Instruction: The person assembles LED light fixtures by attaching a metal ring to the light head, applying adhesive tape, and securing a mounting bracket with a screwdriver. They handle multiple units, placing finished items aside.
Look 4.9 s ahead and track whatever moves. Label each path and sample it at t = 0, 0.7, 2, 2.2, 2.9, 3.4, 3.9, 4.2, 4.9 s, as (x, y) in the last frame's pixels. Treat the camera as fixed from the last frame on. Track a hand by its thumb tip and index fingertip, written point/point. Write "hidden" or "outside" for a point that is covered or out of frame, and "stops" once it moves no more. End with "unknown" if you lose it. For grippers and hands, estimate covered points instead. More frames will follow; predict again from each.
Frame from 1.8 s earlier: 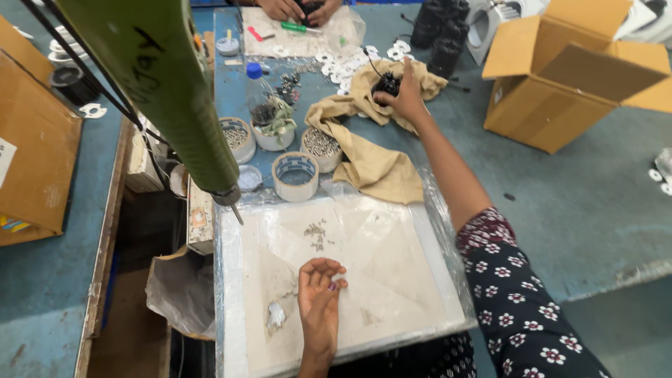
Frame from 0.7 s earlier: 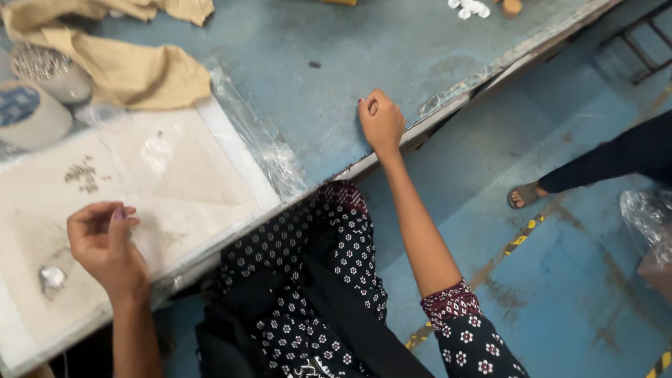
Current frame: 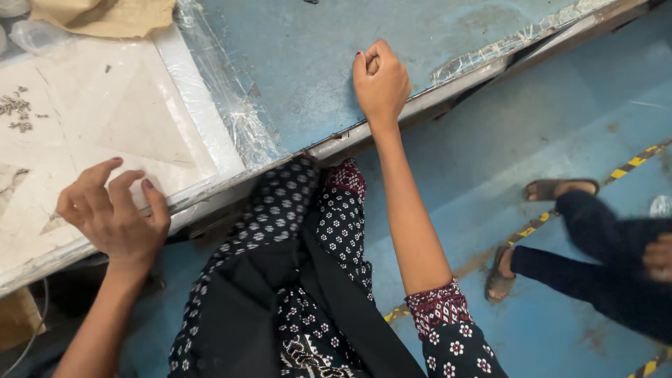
left hand: (140, 188)/(136, 183) (196, 145)/(191, 120) (389, 141)/(392, 161) (397, 129)/(402, 147) (229, 25)/(216, 30) (134, 9)/(123, 2) (149, 33)/(138, 28) (150, 46)/(140, 40) (160, 49)/(151, 43)
right hand: (359, 54)/(368, 65) (351, 31)/(359, 38) outside outside outside outside outside outside outside

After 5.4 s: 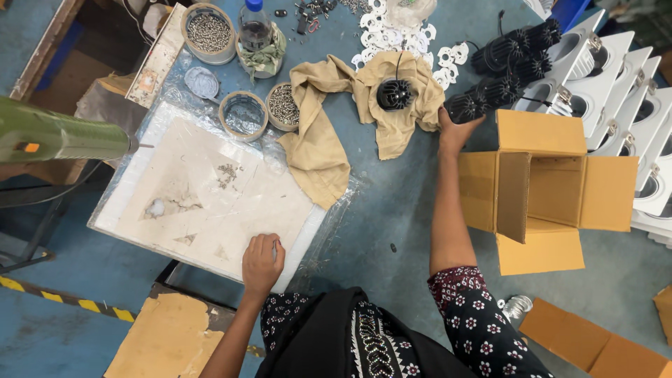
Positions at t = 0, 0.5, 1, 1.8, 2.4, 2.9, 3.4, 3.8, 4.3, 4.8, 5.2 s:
black finned LED light head with cable: (468, 106) (427, 176) (335, 158) (268, 222) stops
black LED light head with reflector and yellow chip: (450, 111) (411, 172) (379, 168) (324, 160) stops
open cardboard box with white label: (536, 191) (536, 191) (536, 191) (536, 191) (524, 196) (505, 217) (474, 247) (466, 267) stops
bunch of metal spring clips with black tips: hidden hidden hidden hidden hidden hidden hidden hidden (471, 248) (400, 277) (382, 268)
left hand: (277, 242)/(277, 239) (279, 241)/(278, 238) (278, 241)/(277, 239) (229, 183)/(224, 174) (253, 216)/(250, 210) (276, 262)/(275, 254) (389, 284)/(392, 275) (341, 290)/(341, 280) (309, 301)/(310, 291) (295, 325)/(301, 317) (277, 325)/(276, 312)
right hand: (439, 92)/(497, 89) (395, 178)/(440, 160) (311, 174)/(343, 140) (262, 248)/(266, 204) (513, 201)/(503, 189) (452, 255)/(459, 244) (447, 308)/(450, 302) (457, 256)/(485, 242) (460, 253)/(462, 248) (449, 265)/(461, 251) (402, 268)/(408, 255)

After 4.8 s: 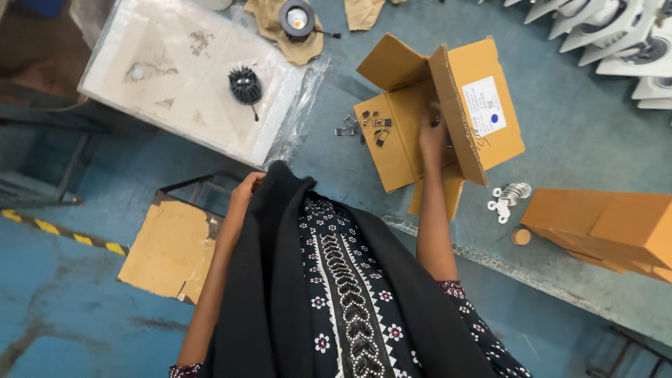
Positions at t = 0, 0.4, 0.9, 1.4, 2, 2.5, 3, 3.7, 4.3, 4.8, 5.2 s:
black finned LED light head with cable: (246, 85) (246, 85) (246, 85) (246, 85) (246, 85) (246, 85) (246, 85) (246, 85) (238, 91) (239, 105) (235, 97)
bunch of metal spring clips with black tips: (370, 126) (353, 121) (343, 131) stops
single metal spring clip with black tip: hidden hidden (311, 129) (242, 97) (236, 70) (222, 69) (219, 70) (220, 119) (258, 116) (268, 131) (267, 123)
left hand: (266, 175)/(273, 169) (247, 169)/(246, 158) (204, 94)/(210, 83) (235, 99)/(240, 94) (222, 69)/(228, 58) (215, 60)/(229, 60) (212, 66)/(220, 70) (220, 113)/(223, 118) (241, 107)/(237, 70) (235, 115)/(231, 77) (226, 107)/(217, 66)
right hand: (416, 99)/(429, 88) (370, 114)/(375, 100) (304, 126)/(310, 118) (245, 101)/(249, 88) (247, 74)/(248, 72) (230, 71)/(229, 63) (223, 64)/(225, 55) (216, 117)/(223, 106) (266, 107)/(261, 107) (264, 132)/(267, 128) (262, 125)/(265, 119)

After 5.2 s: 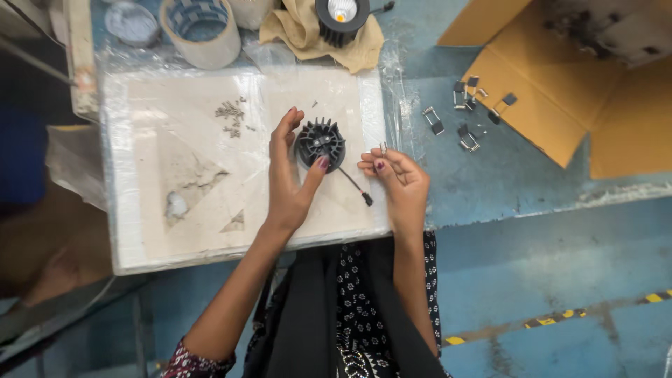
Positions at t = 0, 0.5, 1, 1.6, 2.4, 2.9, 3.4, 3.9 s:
black finned LED light head with cable: (320, 145) (289, 178) (270, 194) (265, 206) (272, 205) (273, 211) (254, 220) (259, 223)
single metal spring clip with black tip: (381, 153) (342, 178) (305, 199) (302, 215) (292, 218) (293, 208) (281, 217) (287, 206)
left hand: (330, 162)/(294, 110) (301, 195)/(289, 147) (282, 222)/(263, 166) (276, 228)/(280, 195) (286, 207)/(290, 194) (289, 204)/(291, 191) (262, 216)/(265, 200) (269, 214)/(264, 199)
right hand: (378, 160)/(373, 151) (347, 178)/(336, 170) (313, 202)/(312, 206) (302, 211)/(299, 195) (294, 209)/(297, 206) (295, 205)/(295, 199) (286, 214)/(285, 204) (292, 205)/(293, 198)

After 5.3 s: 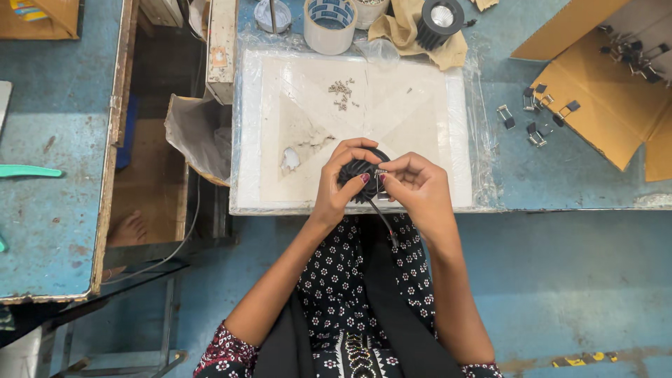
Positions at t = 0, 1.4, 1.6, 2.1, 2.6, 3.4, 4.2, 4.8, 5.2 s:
left hand: (366, 180)/(374, 166) (381, 172)/(378, 162) (376, 171)/(376, 163) (373, 174)/(376, 166) (375, 173)/(376, 163) (375, 176)/(376, 166) stops
right hand: (383, 177)/(382, 169) (388, 179)/(393, 167) (382, 192)/(383, 201) (392, 184)/(396, 188) (398, 190)/(403, 182) (390, 183)/(394, 169) (393, 180)/(389, 164) (402, 177)/(381, 159) (392, 176)/(385, 164)

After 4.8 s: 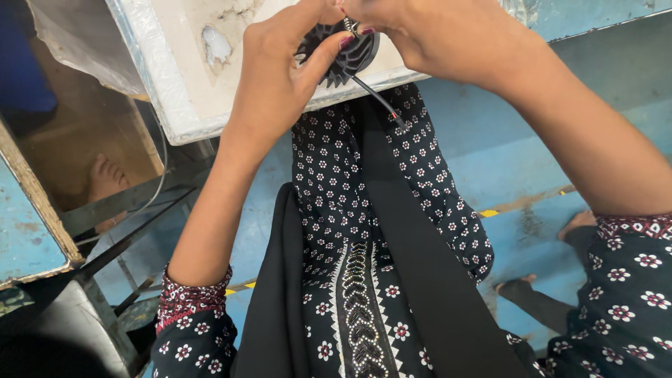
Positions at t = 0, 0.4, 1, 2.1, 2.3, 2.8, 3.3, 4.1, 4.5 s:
black finned LED light head with cable: (337, 49) (340, 49) (332, 6) outside outside outside outside (318, 15) (319, 16)
single metal spring clip with black tip: (352, 25) (350, 34) (352, 3) outside outside (267, 0) (292, 14) (331, 37) (333, 37)
green-handled screwdriver: hidden hidden hidden hidden hidden hidden (226, 118) outside outside
left hand: (342, 39)/(335, 12) (339, 42)/(334, 21) (343, 31)/outside (267, 11)/outside (248, 26)/(231, 3) (214, 53)/(203, 37) (231, 110)/(226, 106) outside outside
right hand: (381, 27)/(343, 4) (368, 29)/(353, 13) (360, 11)/outside (344, 6)/(353, 6) (311, 19)/(318, 17) (269, 15)/(282, 12) (287, 23)/(294, 18) (335, 43)/(340, 41) (335, 43)/(341, 43)

